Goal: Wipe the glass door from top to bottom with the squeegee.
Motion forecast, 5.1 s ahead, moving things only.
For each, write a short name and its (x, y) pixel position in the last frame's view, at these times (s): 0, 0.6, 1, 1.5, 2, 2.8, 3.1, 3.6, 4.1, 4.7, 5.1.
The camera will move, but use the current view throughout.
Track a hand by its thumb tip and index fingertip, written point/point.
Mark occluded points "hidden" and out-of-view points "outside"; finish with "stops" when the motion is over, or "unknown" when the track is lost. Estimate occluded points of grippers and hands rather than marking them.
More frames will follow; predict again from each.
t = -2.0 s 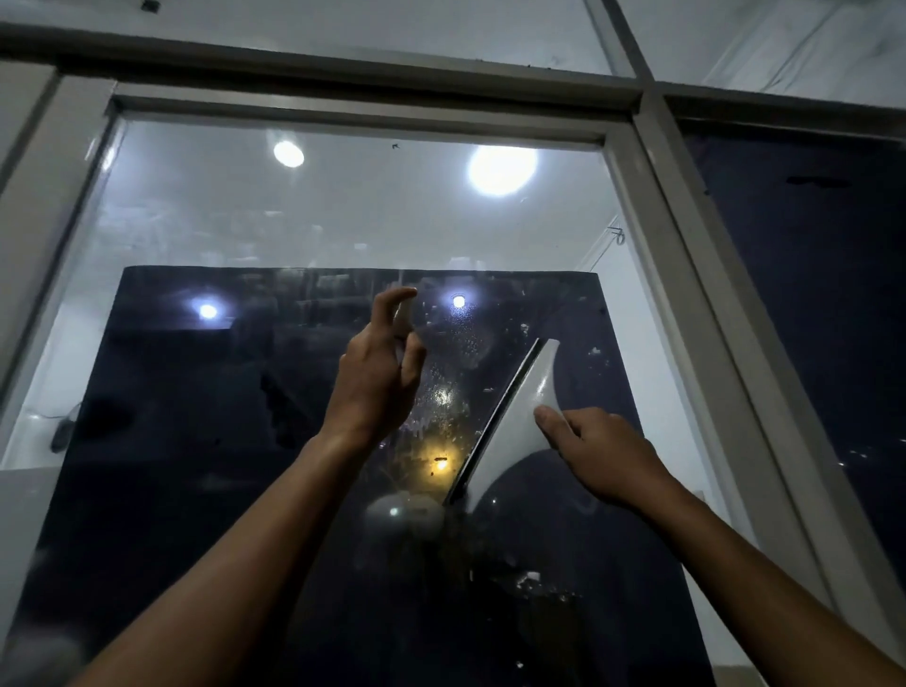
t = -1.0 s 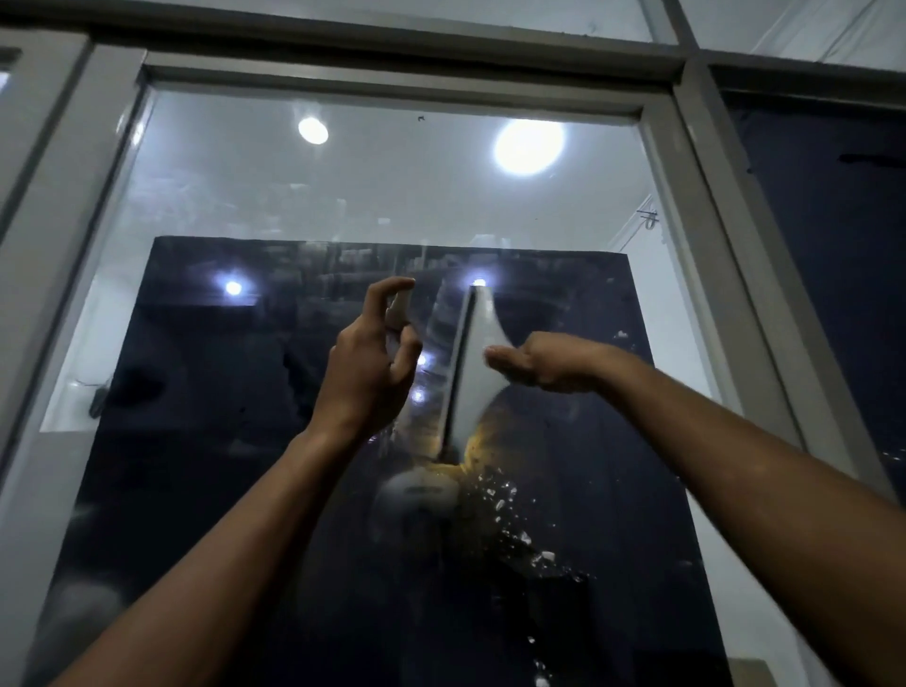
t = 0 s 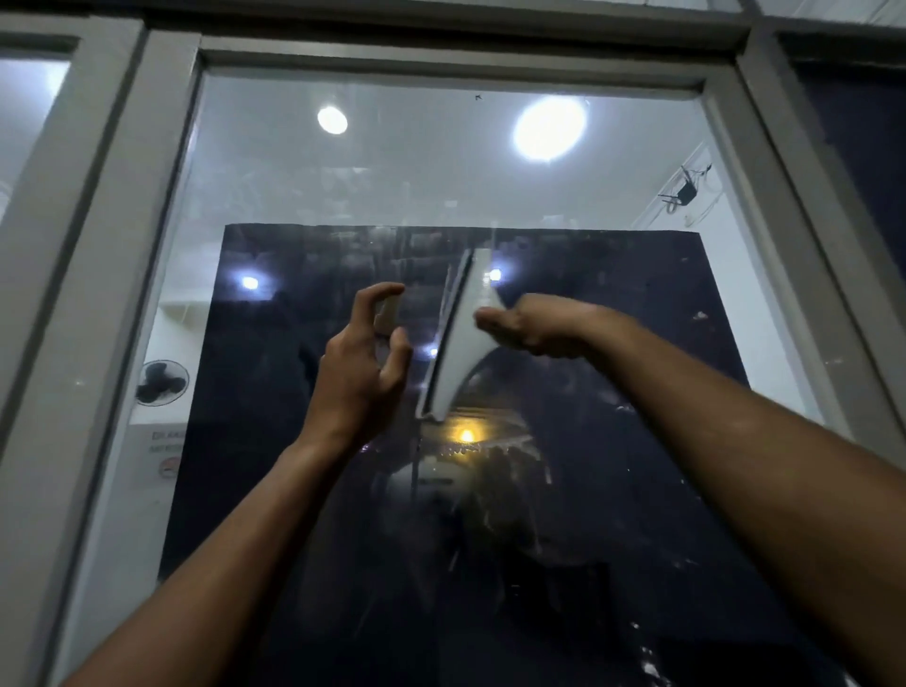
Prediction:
white squeegee: (467, 331) (424, 314) (480, 320) (342, 303) (291, 296) (305, 342) (291, 258) (265, 358) (272, 347) (306, 378) (340, 361)
small spray bottle: (382, 344) (344, 332) (311, 334) (255, 328) (221, 314) (174, 332) (142, 321) (103, 352) (107, 366) (154, 416) (213, 425)
left hand: (399, 329)/(400, 288) (360, 315)/(359, 274) (329, 316)/(326, 277) (273, 306)/(269, 264) (237, 286)/(232, 247) (193, 304)/(190, 261) (158, 294)/(158, 253) (122, 320)/(122, 279) (129, 337)/(129, 295) (182, 386)/(184, 342) (242, 393)/(242, 353)
right hand: (475, 315)/(518, 348) (439, 298)/(468, 332) (484, 301)/(534, 338) (381, 291)/(403, 313) (335, 288)/(348, 314) (311, 330)/(311, 375) (297, 253)/(281, 265) (275, 337)/(258, 387) (283, 336)/(281, 383) (324, 357)/(363, 405) (344, 346)/(404, 373)

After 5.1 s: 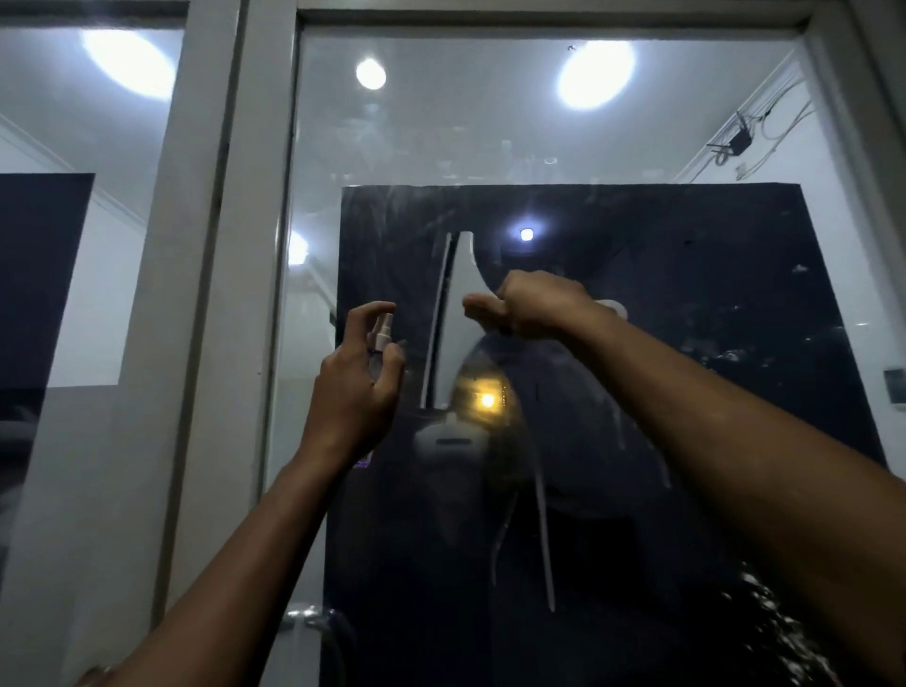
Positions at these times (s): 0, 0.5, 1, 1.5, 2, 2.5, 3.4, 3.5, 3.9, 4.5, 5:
white squeegee: (462, 314) (477, 349) (543, 393) (553, 427) (582, 517) (576, 562) (752, 560) (721, 485) (782, 686) outside outside
small spray bottle: (375, 368) (423, 370) (477, 408) (466, 455) (455, 518) (524, 552) (599, 546) (600, 544) (634, 618) outside outside
left hand: (397, 341)/(394, 306) (444, 344)/(439, 308) (495, 383)/(494, 345) (484, 425)/(480, 387) (477, 487)/(471, 446) (546, 520)/(543, 478) (609, 510)/(615, 469) (610, 508)/(620, 469) (652, 584)/(641, 536) outside/(733, 650) outside
right hand: (468, 300)/(518, 325) (480, 339)/(524, 354) (552, 379)/(596, 401) (558, 421)/(584, 476) (594, 505)/(640, 545) (591, 565)/(617, 548) (769, 546)/(776, 616) (733, 469)/(743, 535) outside outside outside

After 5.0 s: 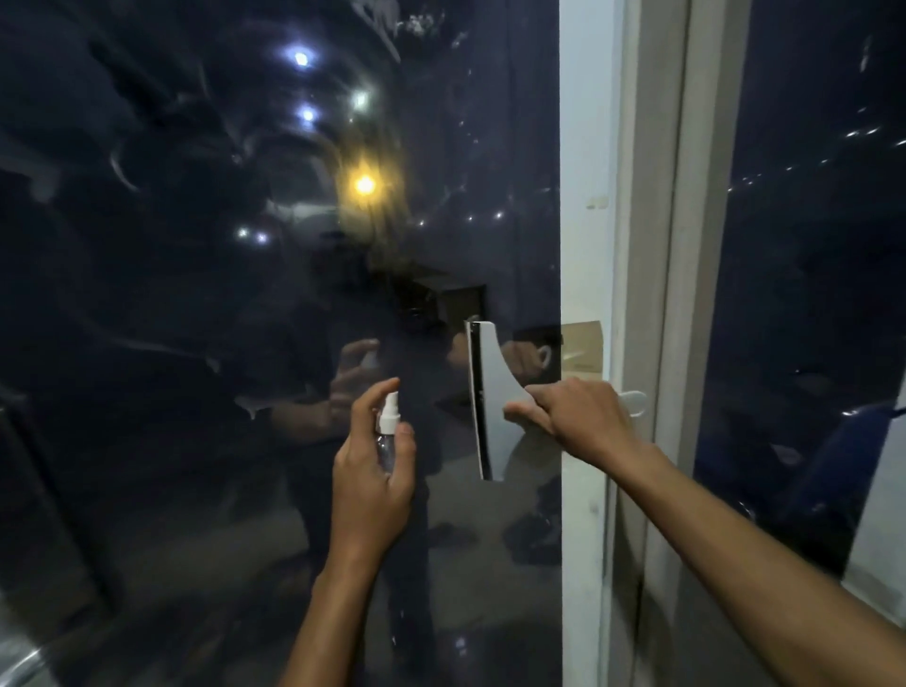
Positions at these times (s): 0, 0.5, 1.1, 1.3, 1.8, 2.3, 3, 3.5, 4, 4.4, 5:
white squeegee: (497, 401) (520, 350) (537, 430) (536, 487) (549, 471) (477, 108) (405, 26) outside outside outside outside
small spray bottle: (386, 450) (407, 426) (451, 448) (464, 464) (416, 380) outside outside outside outside outside outside
left hand: (406, 421)/(402, 383) (423, 399)/(419, 363) (465, 423)/(459, 387) (479, 439)/(474, 401) (429, 347)/(425, 307) outside outside outside outside outside outside
right hand: (505, 402)/(542, 410) (531, 347)/(555, 371) (548, 434)/(531, 461) (544, 503)/(529, 529) (564, 468)/(546, 496) (489, 113)/(479, 144) (421, 32)/(429, 89) outside/(385, 43) outside outside outside

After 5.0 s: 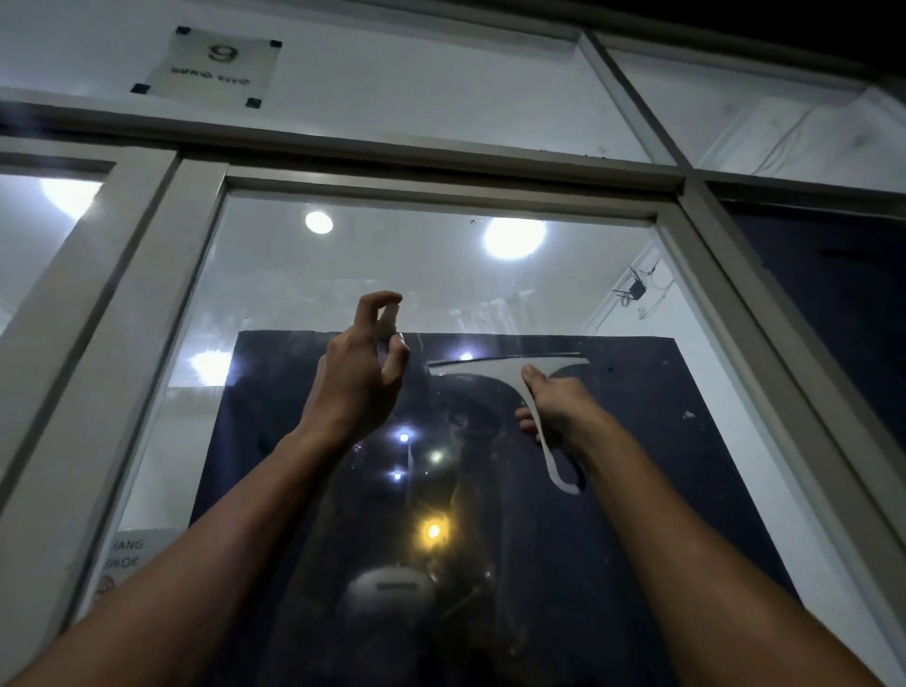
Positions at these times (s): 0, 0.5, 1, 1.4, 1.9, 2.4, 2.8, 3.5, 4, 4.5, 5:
white squeegee: (515, 373) (541, 342) (544, 337) (444, 347) (477, 327) (495, 340) (319, 339) (246, 316) (303, 324) (333, 335) (196, 368)
small spray bottle: (382, 347) (398, 363) (404, 355) (403, 358) (358, 343) (269, 352) (223, 351) (192, 334) (119, 339) (78, 345) (59, 365)
left hand: (398, 332)/(398, 294) (415, 349)/(419, 309) (422, 340)/(422, 303) (419, 339)/(419, 305) (370, 324)/(369, 289) (285, 332)/(283, 298) (238, 330)/(238, 294) (209, 308)/(207, 270) (140, 313)/(143, 274) (109, 321)/(115, 278) (88, 336)/(97, 293)
right hand: (522, 364)/(520, 393) (553, 329)/(579, 367) (554, 320)/(583, 348) (451, 333)/(493, 357) (475, 308)/(517, 334) (497, 323)/(546, 352) (360, 328)/(383, 349) (281, 332)/(286, 340) (332, 315)/(345, 329) (378, 322)/(386, 333) (199, 354)/(258, 369)

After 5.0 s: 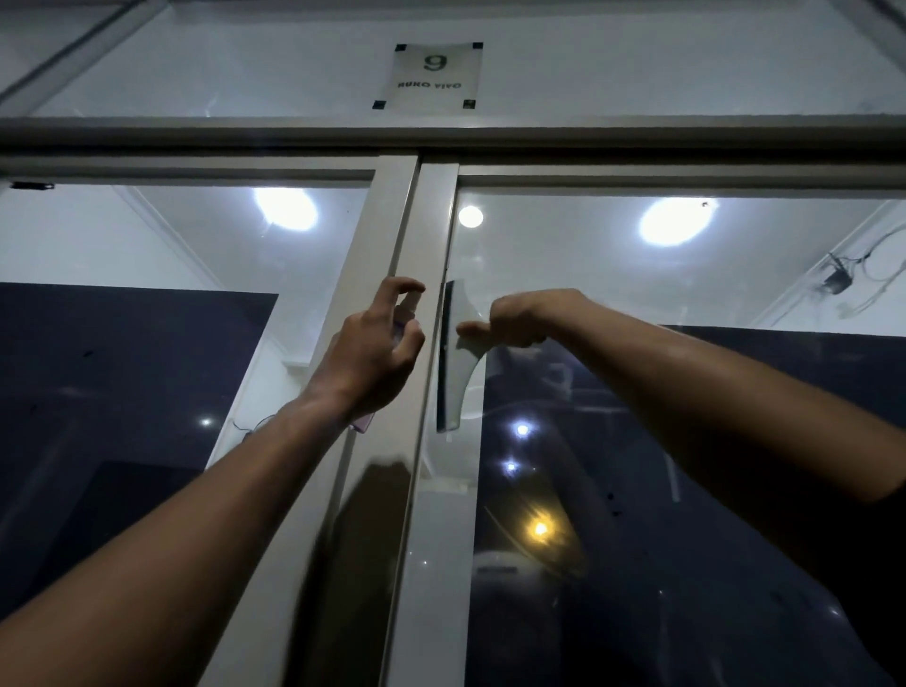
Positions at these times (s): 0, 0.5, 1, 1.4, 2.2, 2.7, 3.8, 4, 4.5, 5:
white squeegee: (462, 348) (455, 369) (530, 411) (530, 444) (539, 497) (542, 489) (532, 446) (539, 426) (559, 413) (561, 377)
small spray bottle: (395, 340) (398, 350) (414, 391) (442, 480) outside outside outside outside outside (457, 351)
glass door with dark panel: (708, 524) (723, 535) (729, 552) (735, 592) (792, 655) (801, 648) outside (830, 631) stops
left hand: (417, 316)/(420, 280) (420, 327)/(420, 293) (434, 371)/(435, 340) (461, 463)/(462, 425) outside/(475, 666) outside outside outside outside (479, 310)/(470, 281)
right hand: (466, 336)/(510, 353) (451, 345)/(497, 372) (530, 382)/(570, 404) (534, 414)/(568, 450) (549, 457)/(587, 501) (553, 450)/(584, 495) (552, 402)/(563, 446) (558, 387)/(578, 435) (572, 376)/(606, 428) (580, 345)/(588, 384)

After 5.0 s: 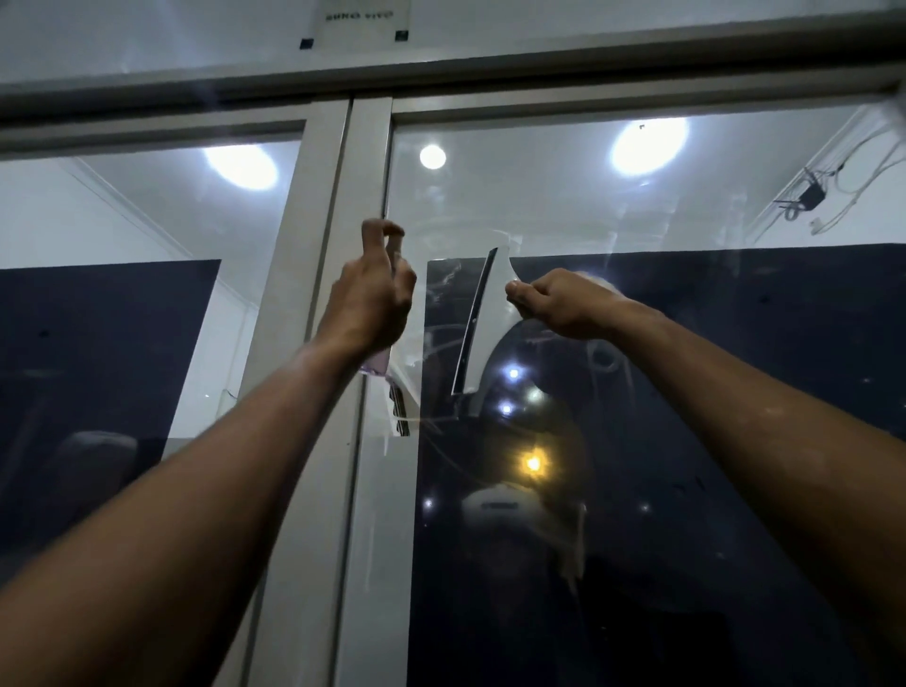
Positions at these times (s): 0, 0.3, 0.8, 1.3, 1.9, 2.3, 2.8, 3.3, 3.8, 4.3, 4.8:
white squeegee: (493, 314) (495, 310) (434, 331) (443, 330) (476, 348) (435, 346) (460, 353) (493, 369) (498, 466) (468, 515) (485, 504)
small spray bottle: (385, 297) (389, 280) (375, 291) (358, 316) (367, 339) (351, 362) (343, 385) (355, 406) (344, 427) (316, 451) (326, 465)
left hand: (400, 256)/(391, 229) (408, 242)/(399, 214) (397, 248)/(390, 215) (379, 274)/(372, 242) (394, 293)/(387, 260) (377, 319)/(374, 287) (365, 336)/(360, 306) (377, 355)/(369, 321) (368, 376)/(360, 340) (340, 400)/(336, 360) (355, 415)/(352, 376)
right hand: (505, 282)/(521, 318) (509, 278)/(524, 316) (438, 303)/(456, 329) (448, 306)/(482, 336) (486, 324)/(516, 358) (427, 325)/(458, 352) (446, 329)/(482, 337) (476, 350)/(520, 352) (508, 454)/(517, 489) (484, 510)/(472, 549) (506, 497)/(490, 534)

